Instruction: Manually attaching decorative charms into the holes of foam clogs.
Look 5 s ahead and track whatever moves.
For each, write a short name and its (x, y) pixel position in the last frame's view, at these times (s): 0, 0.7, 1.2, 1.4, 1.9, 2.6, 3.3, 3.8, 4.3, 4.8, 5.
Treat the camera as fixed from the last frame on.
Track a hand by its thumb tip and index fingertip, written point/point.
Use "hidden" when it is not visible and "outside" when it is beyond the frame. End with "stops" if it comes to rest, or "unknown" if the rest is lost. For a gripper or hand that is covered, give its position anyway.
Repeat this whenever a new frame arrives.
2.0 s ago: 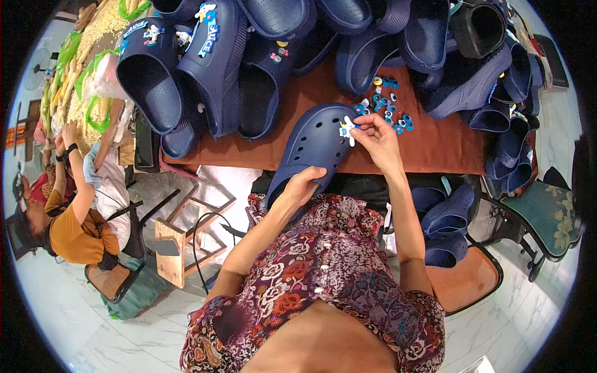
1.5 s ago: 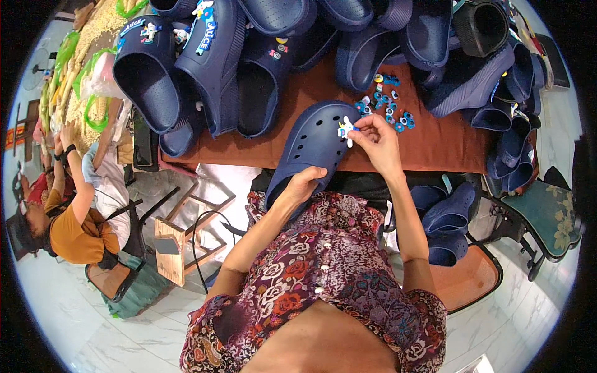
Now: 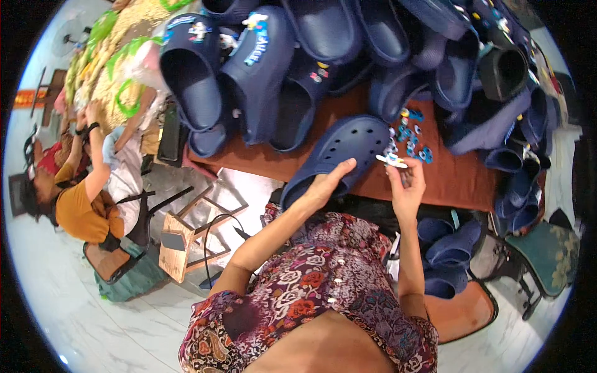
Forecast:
large white cartoon charm: (392, 160) (329, 159) (205, 48) outside hidden hidden hidden hidden hidden hidden hidden
left hand: (348, 160)/(351, 158) (310, 169)/(310, 150) (202, 64)/(203, 58) outside outside (201, 7)/(208, 4) (246, 41)/(253, 30) (328, 200)/(329, 170) (343, 167)/(341, 159) (337, 167)/(340, 167) (340, 168)/(341, 166)
right hand: (388, 167)/(395, 161) (329, 167)/(330, 157) (350, 155)/(349, 147) (366, 157)/(365, 151) (397, 168)/(398, 164) (396, 176)/(396, 170) (413, 160)/(416, 154) (419, 161)/(423, 150) (423, 169)/(426, 160) (402, 156)/(402, 151) (395, 153)/(394, 145)

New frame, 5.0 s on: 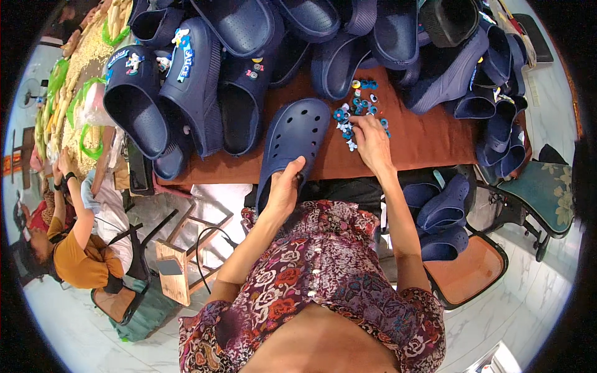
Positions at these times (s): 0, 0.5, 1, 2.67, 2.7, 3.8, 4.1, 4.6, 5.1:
navy foam clog: (293, 149) (294, 148) (292, 151) (303, 161) (303, 161) (298, 155) (297, 155) (297, 158) (296, 163)
blue flower charm: hidden hidden (361, 114) (335, 140) (335, 140) (327, 129) (327, 129) (331, 134) (342, 143)
blue flower charm: (372, 151) (372, 151) (372, 151) (372, 151) (372, 151) (372, 151) (372, 151) (371, 150) (358, 143)
left hand: (299, 159)/(302, 156) (297, 158)/(301, 152) (293, 158)/(297, 154) (308, 185)/(314, 167) (308, 186)/(314, 167) (300, 167)/(300, 168) (298, 167)/(298, 169) (303, 176)/(304, 171) (314, 186)/(310, 175)
right hand: (355, 129)/(353, 121) (365, 127)/(364, 121) (363, 116)/(366, 109) (335, 138)/(337, 113) (335, 138)/(337, 113) (388, 129)/(385, 121) (391, 144)/(388, 138) (372, 154)/(375, 146) (359, 146)/(362, 140)

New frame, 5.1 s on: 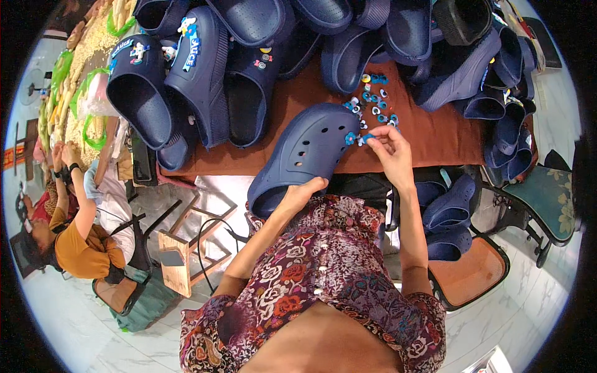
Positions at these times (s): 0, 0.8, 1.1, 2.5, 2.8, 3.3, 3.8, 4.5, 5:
blue flower charm: (351, 138) (354, 149) (355, 154) (353, 145) (350, 142) (351, 141) (360, 149) (361, 154) (362, 158)
blue flower charm: (368, 138) (354, 140) (355, 144) (344, 133) (341, 130) (342, 130) (353, 137) hidden hidden
blue flower charm: hidden hidden hidden hidden (394, 133) (396, 136) (367, 132) (343, 135) (352, 141)
left hand: (322, 180)/(317, 169) (331, 190)/(324, 178) (326, 194)/(322, 184) (315, 162)/(319, 159) (313, 160)/(318, 157) (315, 162)/(319, 157) (325, 171)/(324, 157) (331, 174)/(327, 156) (340, 180)/(333, 161)
right hand: (368, 141)/(371, 135) (357, 139)/(363, 121) (355, 146)/(356, 118) (396, 128)/(394, 121) (402, 138)/(404, 129) (393, 140)/(401, 133) (372, 138)/(373, 128) (350, 143)/(349, 133) (352, 144)/(357, 117)

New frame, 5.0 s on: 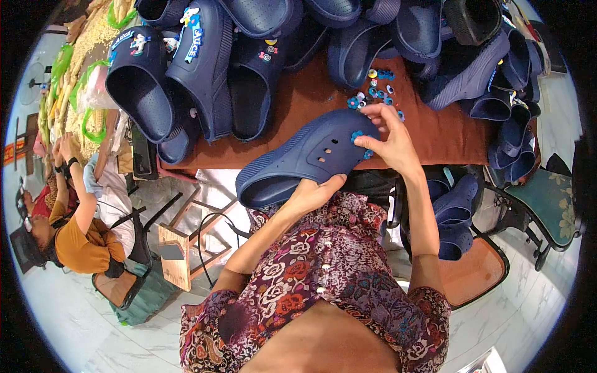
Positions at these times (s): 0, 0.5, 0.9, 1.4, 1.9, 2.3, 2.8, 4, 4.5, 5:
blue flower charm: (368, 154) (366, 158) (365, 157) (364, 147) (345, 129) (343, 123) (351, 126) (360, 139) (361, 140) (347, 130)
blue flower charm: hidden hidden hidden hidden (335, 117) (331, 112) (340, 116) (353, 129) (353, 128) (334, 119)
blue flower charm: (357, 137) (356, 143) (349, 139) (341, 126) (318, 118) (314, 114) (322, 118) (333, 130) (332, 129) (316, 124)
small white figure charm: hidden hidden hidden hidden (369, 135) (368, 135) (355, 140) (352, 151) (350, 151) (340, 143)
left hand: (345, 177)/(337, 156) (341, 182)/(338, 159) (334, 177)/(332, 158) (331, 164)/(325, 150) (311, 157)/(308, 148) (311, 154)/(311, 144) (322, 164)/(321, 149) (331, 186)/(327, 167) (332, 184)/(332, 172) (324, 175)/(320, 154)
right hand: (357, 140)/(363, 112) (356, 148)/(354, 116) (350, 142)/(352, 114) (342, 127)/(345, 110) (397, 124)/(395, 117) (370, 138)/(375, 133) (357, 144)/(360, 139) (352, 153)/(361, 122) (350, 151)/(362, 118) (345, 145)/(355, 122)

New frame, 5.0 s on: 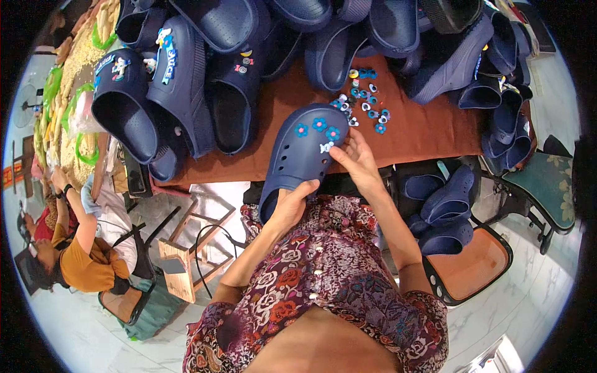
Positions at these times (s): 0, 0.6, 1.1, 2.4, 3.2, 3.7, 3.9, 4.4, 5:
navy foam clog: (302, 157) (287, 152) (291, 154) (291, 155) (293, 158) stops
blue flower charm: (333, 133) (307, 125) (314, 122) (320, 119) (335, 127) (338, 129) (333, 127) (333, 127) (329, 124)
blue flower charm: (319, 124) (293, 118) (299, 116) (306, 113) (324, 119) (327, 121) (320, 119) (319, 118) (315, 116)
blue flower charm: (301, 131) (277, 126) (283, 124) (290, 121) (308, 125) (310, 127) (303, 126) stops
small white figure charm: (326, 147) (304, 138) (311, 135) (318, 133) (331, 140) (333, 142) (329, 139) stops
round yellow charm: (354, 74) (354, 74) (354, 81) (343, 126) (329, 154) (324, 157) (319, 154) stops
left hand: (313, 181)/(308, 160) (296, 172)/(291, 156) (301, 172)/(296, 154) (308, 162)/(302, 148) (328, 176)/(321, 164) (326, 178)/(319, 164) (324, 176)/(317, 159) (318, 171)/(315, 158) (316, 171)/(313, 155)
right hand: (331, 149)/(341, 124) (382, 108)/(382, 92) (366, 93)/(359, 76) (350, 129)/(350, 121) (338, 154)/(336, 145) (337, 155)/(335, 150) (329, 158)/(328, 148) (327, 160)/(325, 150) (327, 156)/(327, 145)

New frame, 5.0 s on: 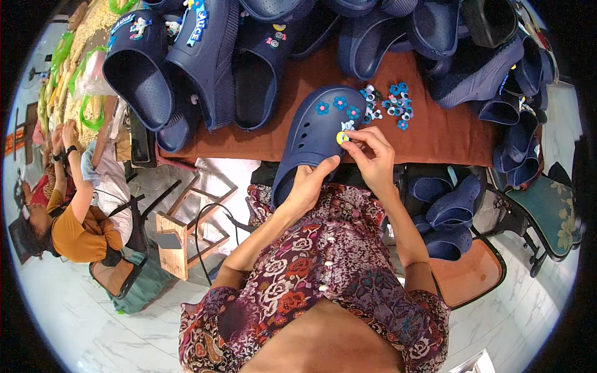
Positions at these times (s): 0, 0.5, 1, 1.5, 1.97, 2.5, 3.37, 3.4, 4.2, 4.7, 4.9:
blue flower charm: (340, 103) (339, 101) (338, 101) (330, 96) (330, 96) (333, 97) (334, 97) (334, 96) (337, 99) (328, 100) (332, 101)
small white figure charm: (348, 126) (347, 123) (346, 122) (340, 118) (340, 118) (343, 119) (344, 117) (344, 117) (346, 122) (336, 121) (340, 123)
small white figure charm: hidden hidden hidden hidden (377, 117) (370, 124) (342, 144) (342, 144) (342, 147) (334, 147) (337, 149)
left hand: (335, 158)/(331, 141) (332, 156)/(330, 140) (335, 160)/(331, 142) (329, 155)/(322, 140) (333, 158)/(325, 139) (336, 158)/(330, 149) (339, 159)/(336, 146) (339, 158)/(336, 145) (314, 152)/(325, 157) (306, 152)/(315, 143) (312, 154)/(317, 146)
right hand: (347, 144)/(348, 133) (347, 145)/(345, 131) (343, 142)/(344, 133) (379, 124)/(381, 112) (375, 123)/(381, 114) (373, 127)/(374, 123) (345, 147)/(347, 143) (344, 148)/(346, 143) (367, 143)/(366, 135) (374, 119)/(375, 111) (367, 113)/(371, 106)

